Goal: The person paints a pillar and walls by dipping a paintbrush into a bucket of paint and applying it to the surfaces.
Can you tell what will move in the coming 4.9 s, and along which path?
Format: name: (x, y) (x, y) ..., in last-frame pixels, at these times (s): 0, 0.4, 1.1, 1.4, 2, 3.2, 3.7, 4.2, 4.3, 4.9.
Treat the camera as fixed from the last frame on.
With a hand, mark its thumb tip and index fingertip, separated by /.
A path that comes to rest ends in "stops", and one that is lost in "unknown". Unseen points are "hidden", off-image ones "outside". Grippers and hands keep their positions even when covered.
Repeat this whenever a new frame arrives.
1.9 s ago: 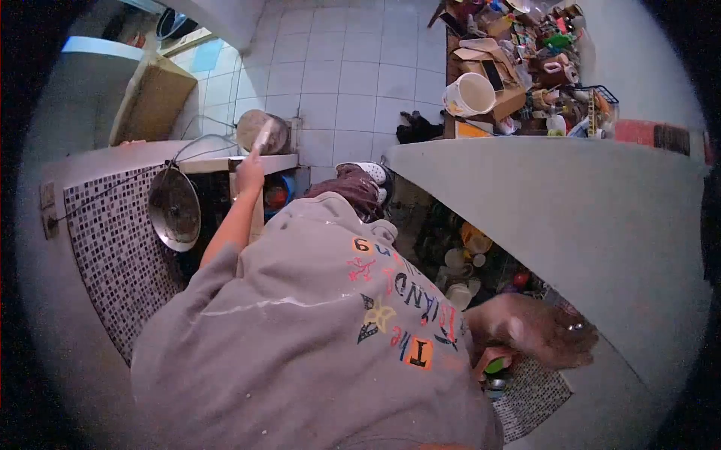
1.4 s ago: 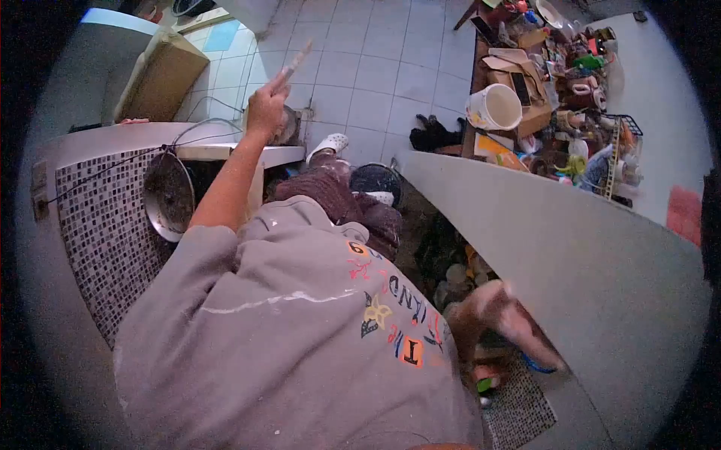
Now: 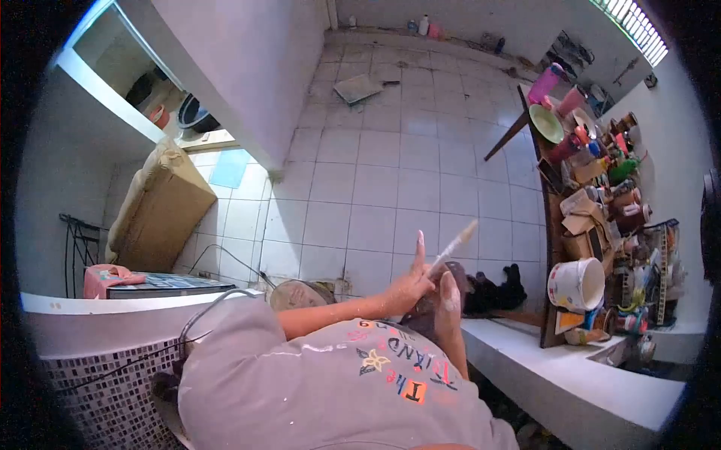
wide paintbrush: (452, 249) (454, 144) (582, 258) (597, 286) (585, 288) (594, 294) (597, 293) (625, 298) (658, 312) hidden
left hand: (430, 283)/(415, 241) (394, 197)/(384, 183) (410, 119)/(404, 114) (488, 143)/(483, 137) (507, 192)/(500, 182) (489, 172)/(484, 166) (487, 170)/(484, 162) (494, 178)/(494, 172) (518, 203)/(522, 201) (520, 225)/(532, 227)
right hand: (442, 276)/(441, 262) (444, 155)/(435, 161) (574, 263)/(567, 268) (597, 297)/(592, 301) (586, 291)/(582, 295) (588, 294)/(585, 298) (589, 291)/(589, 296) (615, 297)/(615, 297) (649, 316)/(648, 314) unknown

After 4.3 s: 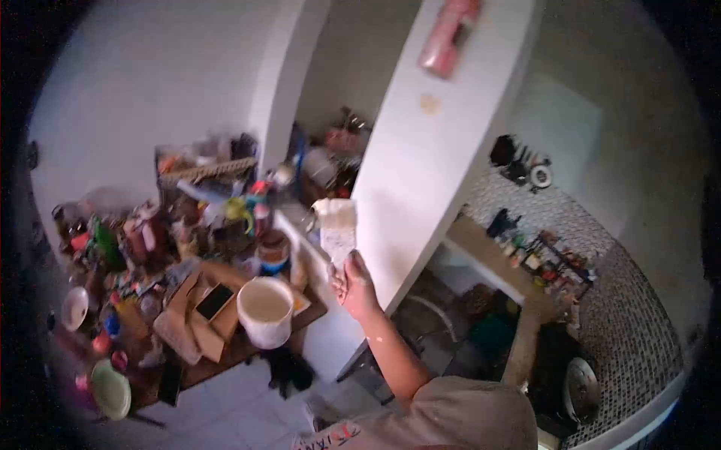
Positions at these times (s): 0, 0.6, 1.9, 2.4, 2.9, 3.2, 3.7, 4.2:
wide paintbrush: (338, 236) (548, 82) hidden hidden (548, 58) (552, 22) (519, 128) hidden
left hand: (245, 427)/(232, 419) (277, 422)/(262, 405) unknown
right hand: (352, 256)/(343, 253) (548, 102)/(548, 97) unknown

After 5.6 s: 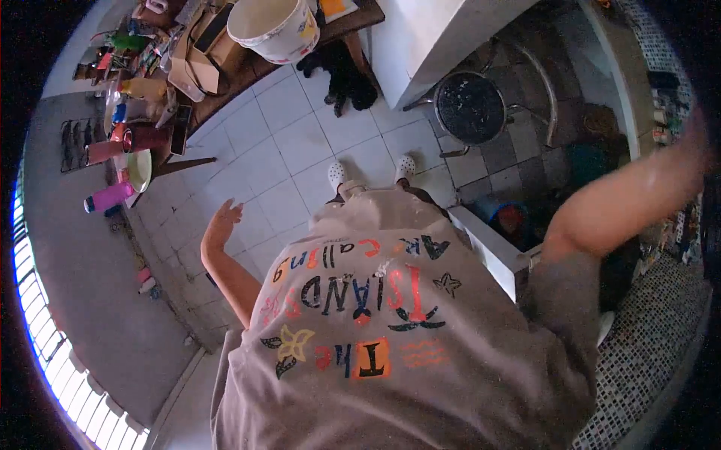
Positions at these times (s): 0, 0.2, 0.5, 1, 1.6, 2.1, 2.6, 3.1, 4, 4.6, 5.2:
wide paintbrush: hidden hidden (512, 23) (486, 83) (467, 77) (472, 182) (480, 220) (482, 222) (495, 168) (533, 160) (498, 134)
left hand: (238, 207)/(234, 201) (232, 206)/(231, 195) (247, 215)/(245, 205) (269, 168)/(262, 164) (276, 185)/(269, 179) (249, 177)/(245, 170) (255, 139)/(254, 128) (249, 144)/(246, 130) (223, 200)/(227, 195) (287, 140)/(286, 132) (247, 34)/(254, 36)

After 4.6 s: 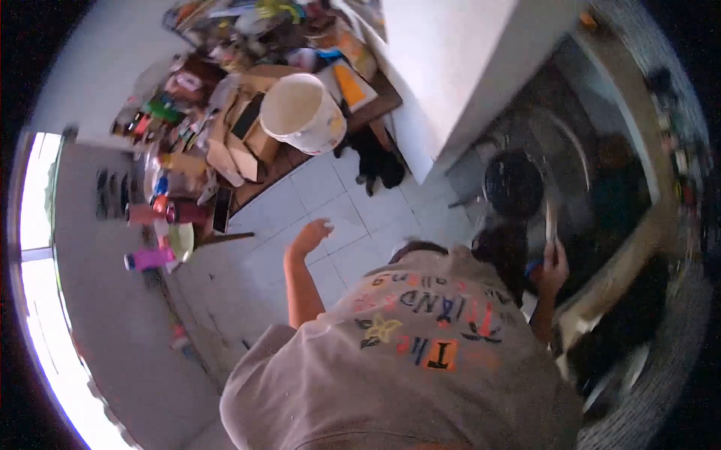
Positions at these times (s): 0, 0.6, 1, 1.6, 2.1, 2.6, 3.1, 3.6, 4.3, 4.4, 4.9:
wide paintbrush: (551, 227) (517, 208) (448, 215) (398, 256) (449, 247) (463, 244) (462, 233) (463, 188) (447, 175) (444, 171) (445, 186)
white paint bucket: (303, 114) (301, 115) (320, 154) (406, 235) (412, 236) (415, 232) (409, 227) (418, 213) (422, 222) stops
left hand: (327, 232)/(324, 223) (281, 131)/(287, 132) (290, 189)/(285, 191) (376, 268)/(370, 268) (386, 259)/(375, 255) (388, 254)/(378, 250) (386, 240)/(381, 237) (405, 214)/(403, 212) (411, 217)/(408, 216) (410, 217)/(407, 214) (404, 223)/(403, 216)
right hand: (549, 247)/(554, 239) (529, 220)/(528, 214) (471, 239)/(468, 227) (410, 250)/(410, 246) (473, 261)/(467, 259) (481, 264)/(475, 256) (478, 251)/(473, 257) (461, 204)/(464, 198) (445, 187)/(450, 180) (444, 184)/(447, 178) (444, 198)/(447, 192)

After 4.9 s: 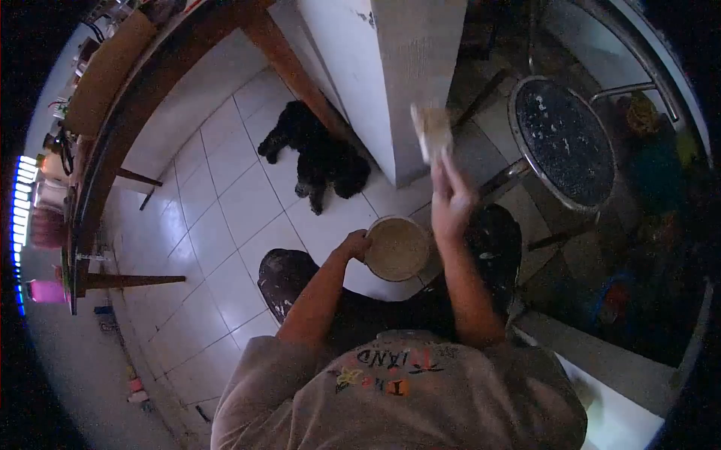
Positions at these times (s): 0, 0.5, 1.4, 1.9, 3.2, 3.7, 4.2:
wide paintbrush: (434, 137) (413, 153) (421, 163) (444, 90) (448, 121) (405, 182) (412, 136)
left hand: (372, 252)/(370, 240) (382, 242)/(373, 241) (382, 249)/(371, 244) (384, 245)/(370, 242) stops
right hand: (438, 168)/(442, 154) (420, 173)/(422, 164) (427, 179)/(432, 172) (443, 114)/(447, 106) (449, 152)/(454, 138) (412, 199)/(417, 184) (416, 160)/(420, 150)

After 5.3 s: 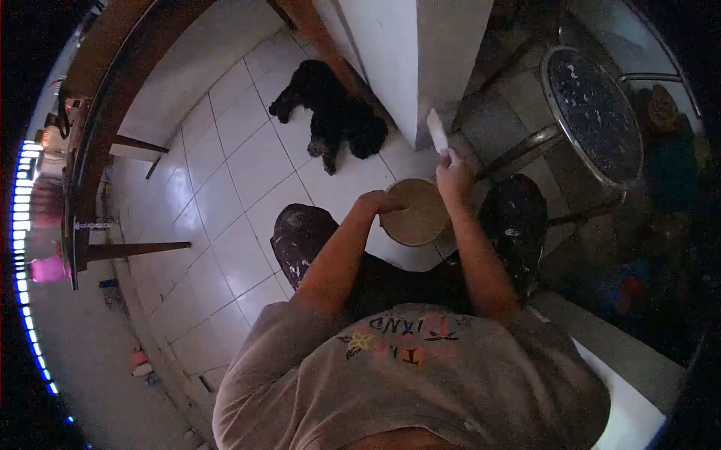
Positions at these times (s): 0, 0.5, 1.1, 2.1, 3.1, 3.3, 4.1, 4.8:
wide paintbrush: (438, 134) (456, 96) (465, 135) (438, 102) (432, 123) (441, 152) (439, 127) (444, 96)
left hand: (407, 210)/(389, 203) (413, 209)/(393, 204) (410, 205)/(389, 204) (408, 205)/(388, 202) (410, 207)/(389, 211) (412, 207)/(391, 211) (393, 202)/(383, 198) (404, 206)/(385, 203)
right hand: (441, 151)/(444, 151) (448, 120)/(461, 115) (456, 149)/(468, 143) (444, 114)/(443, 101) (439, 133)/(441, 128) (445, 151)/(449, 149) (441, 137)/(446, 133) (449, 106)/(454, 101)

